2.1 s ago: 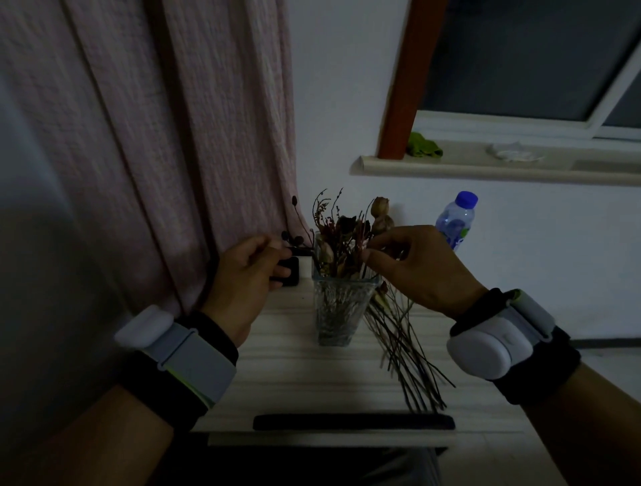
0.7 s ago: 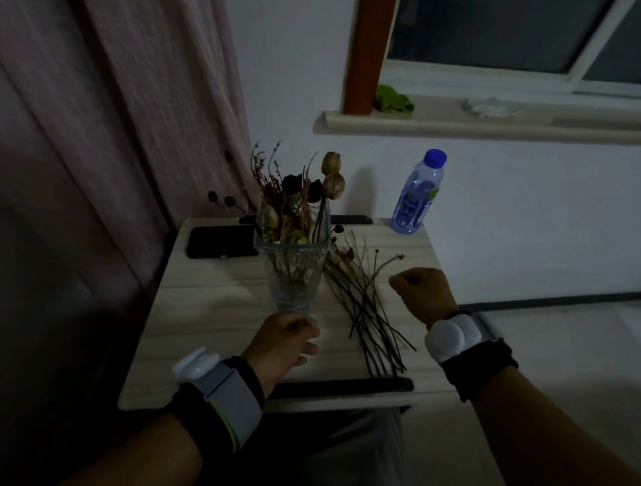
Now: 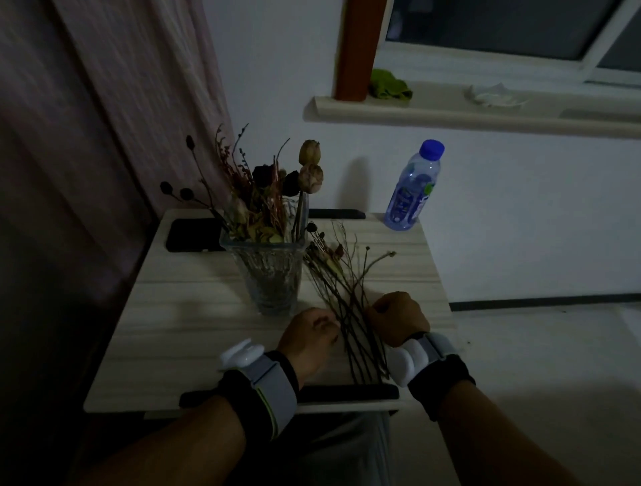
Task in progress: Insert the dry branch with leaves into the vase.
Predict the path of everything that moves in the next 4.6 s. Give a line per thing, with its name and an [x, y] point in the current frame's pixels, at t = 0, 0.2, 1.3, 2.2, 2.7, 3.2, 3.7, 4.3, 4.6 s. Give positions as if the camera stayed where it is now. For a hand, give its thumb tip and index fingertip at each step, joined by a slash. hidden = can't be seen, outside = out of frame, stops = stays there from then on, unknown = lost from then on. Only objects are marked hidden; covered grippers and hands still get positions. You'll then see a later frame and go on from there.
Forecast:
dry leafy branch with seed pod: [346, 289] [346, 289] [346, 287] [372, 278] [392, 243] [385, 229] [363, 221] [388, 170] [353, 142]
left hand: [337, 323]/[338, 318] [336, 322]/[338, 320] [344, 327]/[346, 330] [336, 326]/[341, 320] [354, 296]/[358, 289] [369, 292]/[378, 303] [353, 293]/[361, 300] [345, 281]/[353, 280] [313, 258]/[322, 266]
right hand: [364, 308]/[372, 320] [364, 309]/[371, 322] [355, 309]/[361, 318] [375, 296]/[378, 301] [390, 266]/[388, 274] [378, 266]/[366, 282] [353, 256]/[342, 267] [392, 171]/[362, 169] [369, 131]/[338, 141]

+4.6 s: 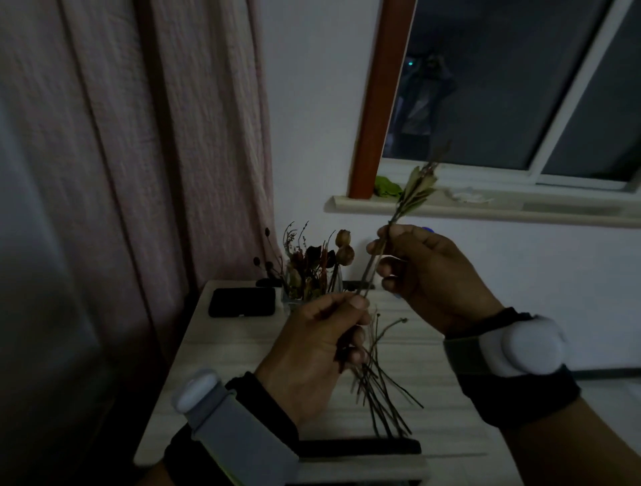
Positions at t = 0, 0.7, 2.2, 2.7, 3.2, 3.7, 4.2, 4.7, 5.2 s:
dry leafy branch with seed pod: [386, 235] [369, 223] [374, 201] [351, 242] [347, 258] [345, 272] [342, 280] [333, 289] [330, 290]
left hand: [366, 302]/[370, 308] [340, 291]/[349, 292] [334, 314]/[348, 321] [336, 316]/[348, 321] [337, 307]/[350, 308] [342, 302]/[350, 302] [340, 306]/[349, 305] stops
right hand: [393, 230]/[376, 235] [378, 215]/[362, 222] [372, 205]/[366, 204] [347, 249]/[345, 251] [341, 268]/[339, 271] [340, 285]/[341, 289] [337, 292]/[339, 292] [340, 293]/[344, 291] [348, 293]/[350, 284]

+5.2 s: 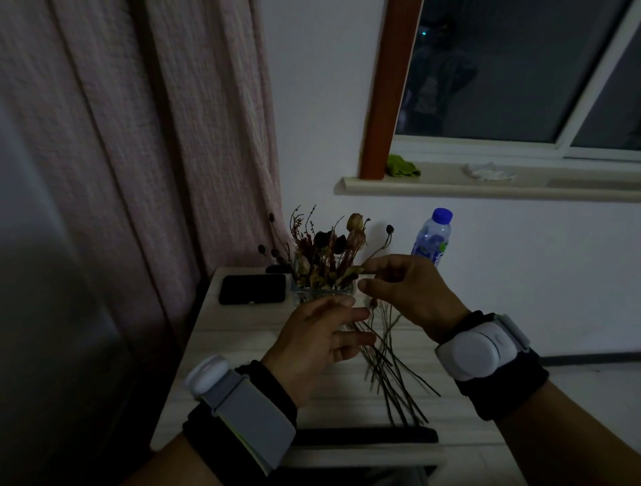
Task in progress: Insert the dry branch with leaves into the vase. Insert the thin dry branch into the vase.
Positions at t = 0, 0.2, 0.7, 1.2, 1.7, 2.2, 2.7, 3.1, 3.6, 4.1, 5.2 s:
thin forked dry branch: hidden hidden [389, 328] [389, 328] [389, 328] [389, 326] [393, 328] [401, 326] [406, 294] [401, 269] [458, 185]
left hand: [353, 300]/[359, 296] [355, 299]/[361, 296] [367, 307]/[374, 306] [371, 352]/[377, 354] [371, 363]/[377, 366] [374, 364]/[380, 369] [373, 361]/[377, 367] [372, 359]/[378, 365] [392, 345]/[401, 347] [397, 337]/[402, 341] [353, 317]/[363, 317]
right hand: [360, 282]/[362, 271] [360, 284]/[362, 272] [393, 269]/[390, 270] [421, 329]/[426, 339] [387, 345]/[399, 360] [381, 344]/[398, 346] [400, 345]/[415, 353] [406, 350]/[413, 360] [408, 324]/[406, 332] [405, 289]/[399, 293] [462, 170]/[448, 173]

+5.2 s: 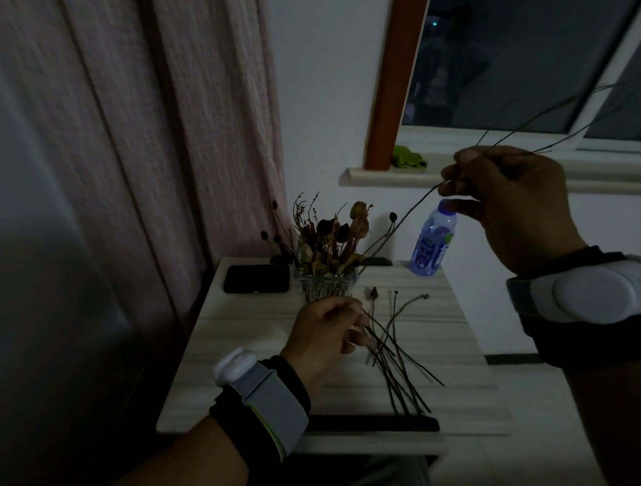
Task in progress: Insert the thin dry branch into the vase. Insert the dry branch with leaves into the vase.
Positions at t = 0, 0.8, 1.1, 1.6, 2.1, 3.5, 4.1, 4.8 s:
thin forked dry branch: [463, 170] [426, 179] [400, 201] [376, 228] [372, 234] [361, 243] stops
left hand: [355, 305]/[365, 305] [347, 304]/[357, 304] [347, 303]/[357, 303] [347, 303]/[358, 304] [349, 305]/[360, 304] [366, 335]/[374, 337] [372, 350]/[378, 351] [376, 346]/[383, 346]
right hand: [468, 154]/[453, 158] [434, 163]/[422, 166] [398, 198]/[392, 197] [374, 229]/[369, 230] [382, 222]/[380, 226] [431, 307]/[432, 319] [402, 347]/[407, 349] [412, 343]/[414, 352]

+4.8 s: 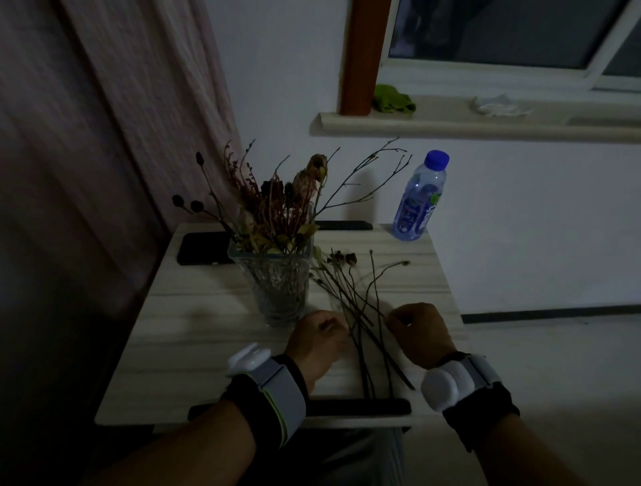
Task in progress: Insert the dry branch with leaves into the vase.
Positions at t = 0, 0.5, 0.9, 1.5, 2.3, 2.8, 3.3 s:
dry branch with green leaves: [353, 313] [353, 313] [354, 304] [360, 295] [370, 258] [399, 235] [467, 188]
thin dry stems with small bud: hidden hidden hidden [374, 306] [390, 276] [403, 246] [463, 204]
left hand: [344, 326]/[351, 326] [350, 318]/[351, 312] [355, 312]/[356, 307] [353, 315]/[357, 308] [369, 276]/[376, 275] [398, 254]/[409, 260] [457, 215]/[470, 225]
right hand: [387, 318]/[389, 328] [383, 319]/[380, 333] [377, 314]/[373, 327] [378, 308]/[376, 322] [400, 284]/[391, 290] [397, 286]/[384, 292] [450, 251]/[414, 253]

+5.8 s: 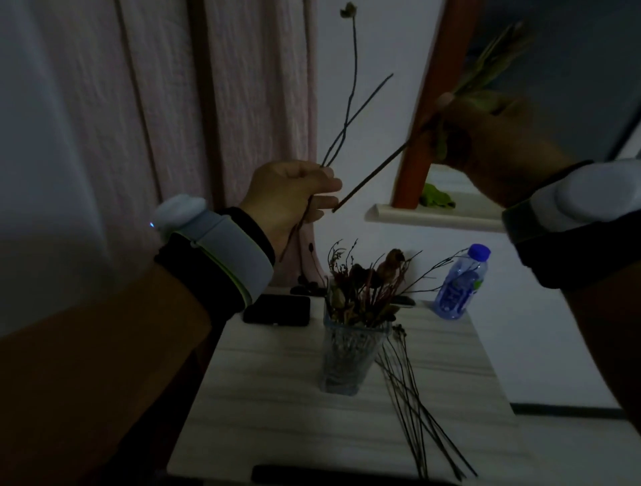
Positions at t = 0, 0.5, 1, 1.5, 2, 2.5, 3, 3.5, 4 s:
dry branch with green leaves: [431, 122] [383, 152] [334, 183] [324, 202] [325, 212] [330, 248] [326, 257] [323, 272] [318, 281]
thin dry stems with small bud: [327, 160] [293, 190] [285, 199] [285, 209] [287, 210] [290, 217] [291, 218] stops
left hand: [335, 179]/[336, 177] [292, 207]/[296, 211] [286, 218]/[291, 223] [285, 224]/[291, 230] [287, 230]/[293, 235] [290, 236]/[295, 240] [290, 237]/[296, 241] [291, 244]/[300, 246] [286, 247]/[294, 249]

